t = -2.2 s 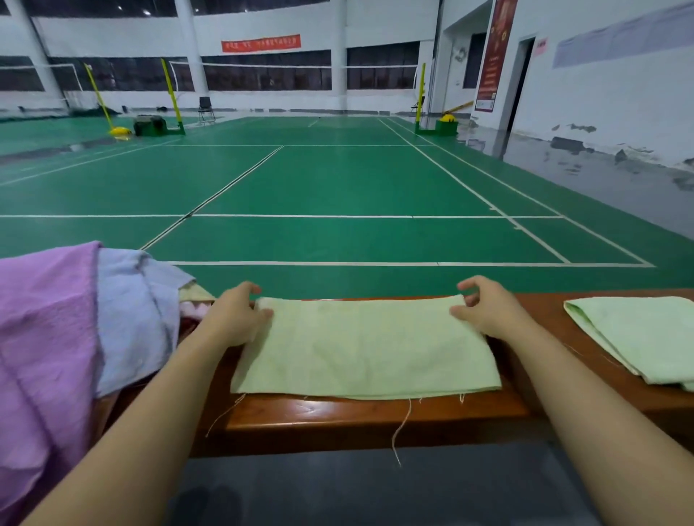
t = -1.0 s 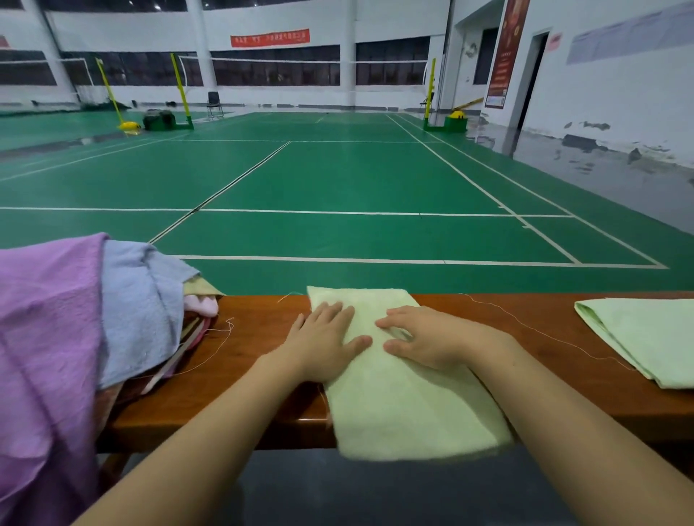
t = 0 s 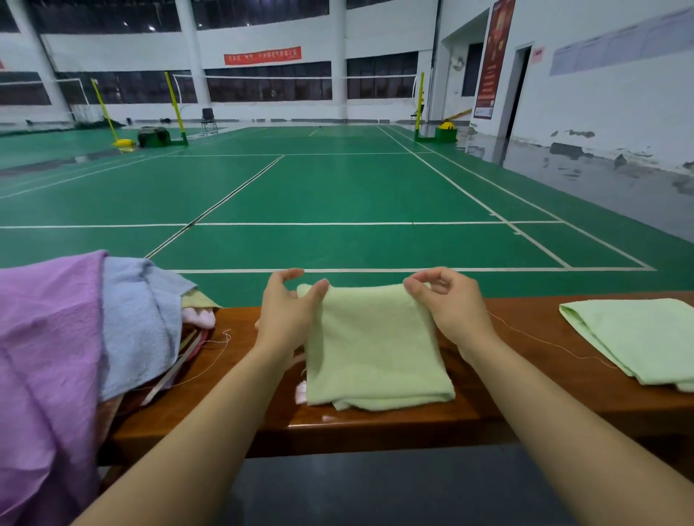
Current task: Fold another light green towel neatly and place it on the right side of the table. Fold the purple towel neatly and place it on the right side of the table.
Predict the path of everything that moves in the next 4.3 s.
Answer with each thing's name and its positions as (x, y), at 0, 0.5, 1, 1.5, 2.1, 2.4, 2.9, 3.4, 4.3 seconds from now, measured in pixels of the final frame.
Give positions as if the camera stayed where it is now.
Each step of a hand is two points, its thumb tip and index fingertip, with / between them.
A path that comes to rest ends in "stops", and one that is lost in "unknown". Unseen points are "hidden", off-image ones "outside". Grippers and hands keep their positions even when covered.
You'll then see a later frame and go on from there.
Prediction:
light green towel: (374, 347) (375, 279) (373, 357) (386, 341) (629, 284) (647, 324) (619, 322) stops
purple towel: (49, 374) (49, 374) (49, 374) (49, 374) (49, 374) (49, 374) (49, 374) (49, 374) outside
left hand: (331, 273)/(306, 269) (333, 238)/(301, 178) (357, 329)/(319, 338) (370, 305)/(349, 299) (587, 271)/(567, 259) (626, 320)/(593, 307) (580, 308)/(541, 286) (318, 288)/(295, 269) (51, 298)/(41, 300)
right hand: (405, 280)/(412, 280) (415, 239)/(448, 197) (398, 314)/(422, 303) (402, 315)/(417, 299) (622, 257)/(621, 251) (652, 304)/(652, 311) (617, 279)/(609, 274) (335, 283)/(338, 272) (97, 289)/(59, 274)

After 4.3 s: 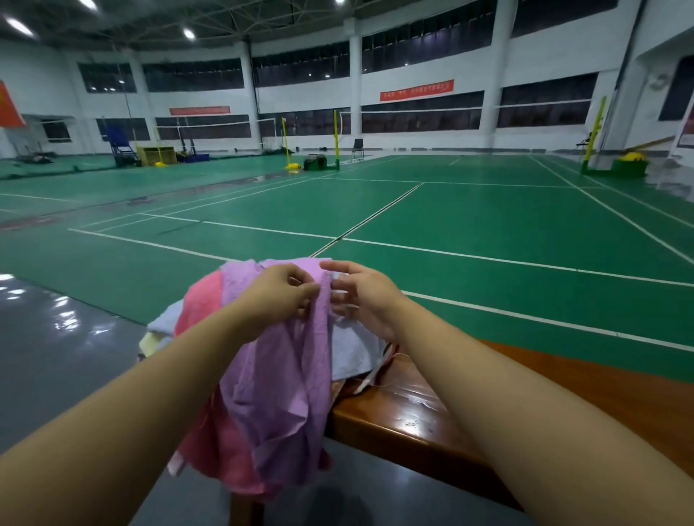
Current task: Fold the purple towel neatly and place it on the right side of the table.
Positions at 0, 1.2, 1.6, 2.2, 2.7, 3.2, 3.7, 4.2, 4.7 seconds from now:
purple towel: (280, 363) (607, 445) (609, 443) (660, 415) (690, 387) (612, 394) (658, 393) outside outside
left hand: (315, 289)/(312, 290) (571, 391)/(570, 386) (593, 380)/(590, 357) (599, 288)/(584, 291) (539, 206)/(525, 212) (498, 213)/(485, 219) (444, 261)/(426, 269) (413, 242)/(394, 254) (446, 278)/(414, 293)
right hand: (341, 288)/(321, 272) (669, 394)/(669, 396) (629, 405)/(640, 406) (676, 364)/(672, 383) (628, 313)/(673, 323) (547, 357)/(569, 365) (641, 300)/(628, 315) outside outside

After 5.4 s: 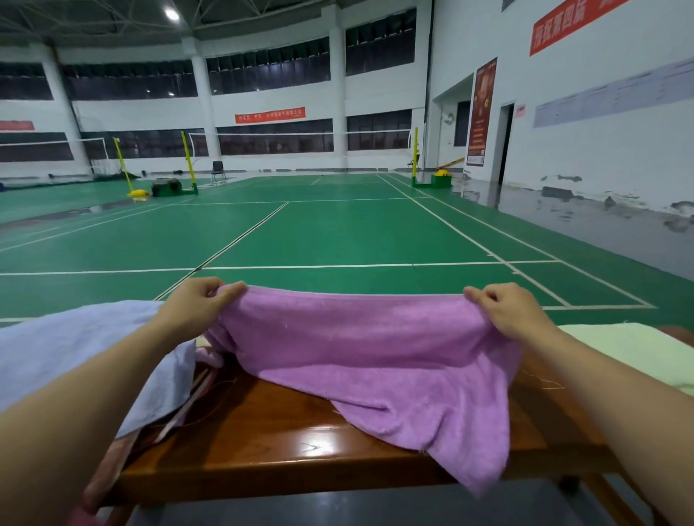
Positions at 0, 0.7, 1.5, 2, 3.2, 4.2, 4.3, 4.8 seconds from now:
purple towel: (380, 358) (389, 334) (381, 274) (399, 323) (409, 341) (390, 403) (387, 402) (386, 390)
left hand: (244, 285)/(222, 308) (247, 266)/(217, 281) (203, 120)/(135, 134) (220, 214)/(147, 224) (223, 201)/(125, 204) (290, 336)/(252, 340) (286, 335)/(259, 337) (326, 380)/(302, 357)
right hand: (466, 289)/(487, 317) (485, 271)/(518, 286) (560, 160)/(639, 164) (549, 211)/(629, 215) (633, 237)/outside (481, 327)/(511, 324) (495, 324)/(514, 330) (449, 375)/(458, 364)

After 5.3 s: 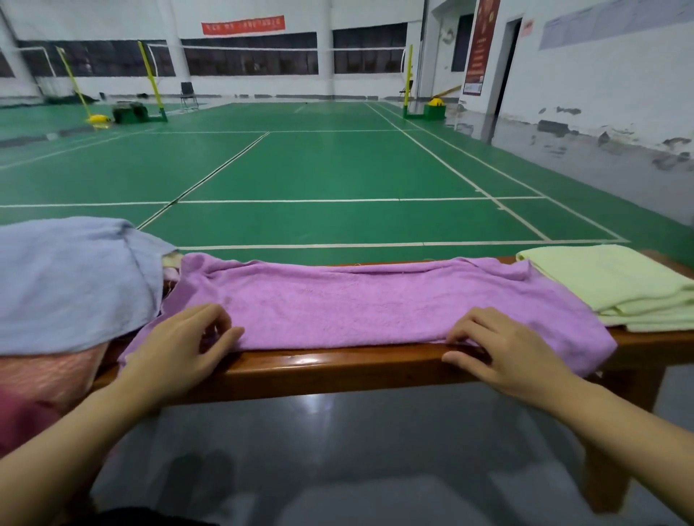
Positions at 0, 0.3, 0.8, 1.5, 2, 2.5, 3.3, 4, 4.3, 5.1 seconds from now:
purple towel: (363, 306) (363, 306) (354, 309) (356, 308) (357, 327) (348, 335) (353, 332) (306, 333) (301, 332) (349, 328)
left hand: (242, 332)/(227, 339) (198, 364)/(195, 338) (182, 357)/(179, 359) (189, 368)/(191, 355) (181, 334)/(143, 377) (414, 312)/(393, 326) (601, 319)/(578, 301) (501, 278)/(498, 297) (493, 272)/(485, 301) (508, 259)/(523, 279)
right hand: (446, 353)/(452, 344) (456, 357)/(461, 335) (460, 356)/(469, 348) (452, 338)/(463, 341) (471, 345)/(476, 354) (534, 263)/(534, 269) (523, 239)/(530, 246) (493, 252)/(519, 260) (509, 235)/(514, 250) (559, 194)/(556, 214)

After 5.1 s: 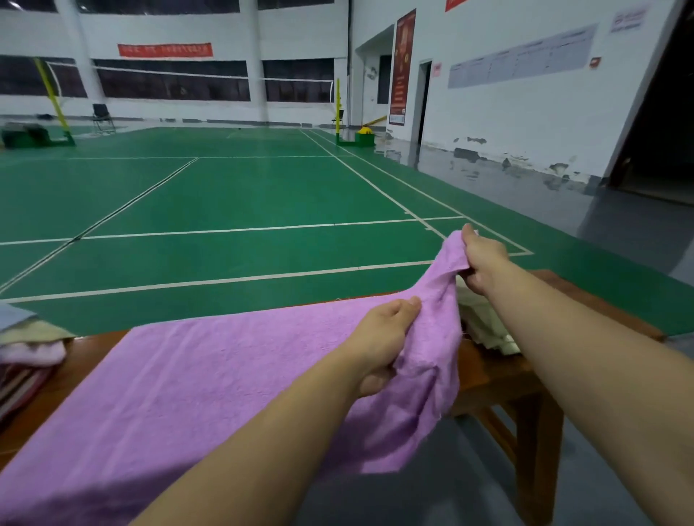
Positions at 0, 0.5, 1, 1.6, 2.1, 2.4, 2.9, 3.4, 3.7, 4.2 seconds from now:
purple towel: (266, 385) (264, 405) (188, 427) (209, 410) (216, 407) (215, 407) (218, 367) (219, 290) (249, 387) (252, 404)
left hand: (416, 301)/(433, 319) (272, 313)/(297, 327) (53, 402)/(76, 426) (104, 362)/(71, 378) (135, 363)/(85, 367) (120, 338)/(104, 364) (78, 275)/(71, 263) (75, 238)/(36, 178) (134, 321)/(132, 279) (254, 402)/(234, 384)
right hand: (461, 228)/(461, 246) (319, 222)/(317, 241) (160, 265)/(159, 281) (228, 308)/(238, 312) (298, 352)/(339, 366) (314, 321)/(330, 331) (321, 261)/(326, 262) (327, 243)/(352, 197) (325, 321)/(335, 280) (264, 362)/(256, 355)

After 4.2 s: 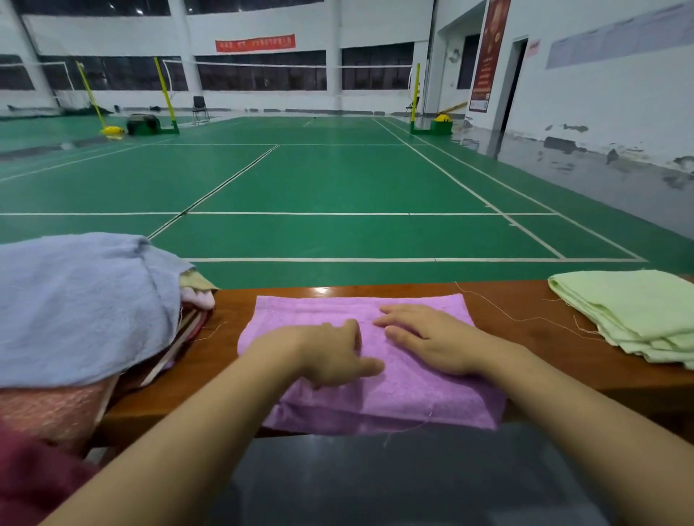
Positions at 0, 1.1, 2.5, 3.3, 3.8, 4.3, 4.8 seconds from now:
purple towel: (374, 367) (371, 362) (374, 345) (379, 336) (395, 328) (563, 258) (676, 310)
left hand: (383, 364)/(356, 346) (335, 318)/(317, 320) (339, 315)/(323, 270) (341, 308)/(312, 302) (371, 307)/(367, 311) (537, 234)/(518, 229) (639, 279)/(611, 240)
right hand: (387, 329)/(373, 323) (396, 320)/(429, 330) (403, 311)/(426, 281) (407, 311)/(428, 316) (404, 309)/(420, 312) (570, 227)/(581, 216) (672, 267)/(670, 263)

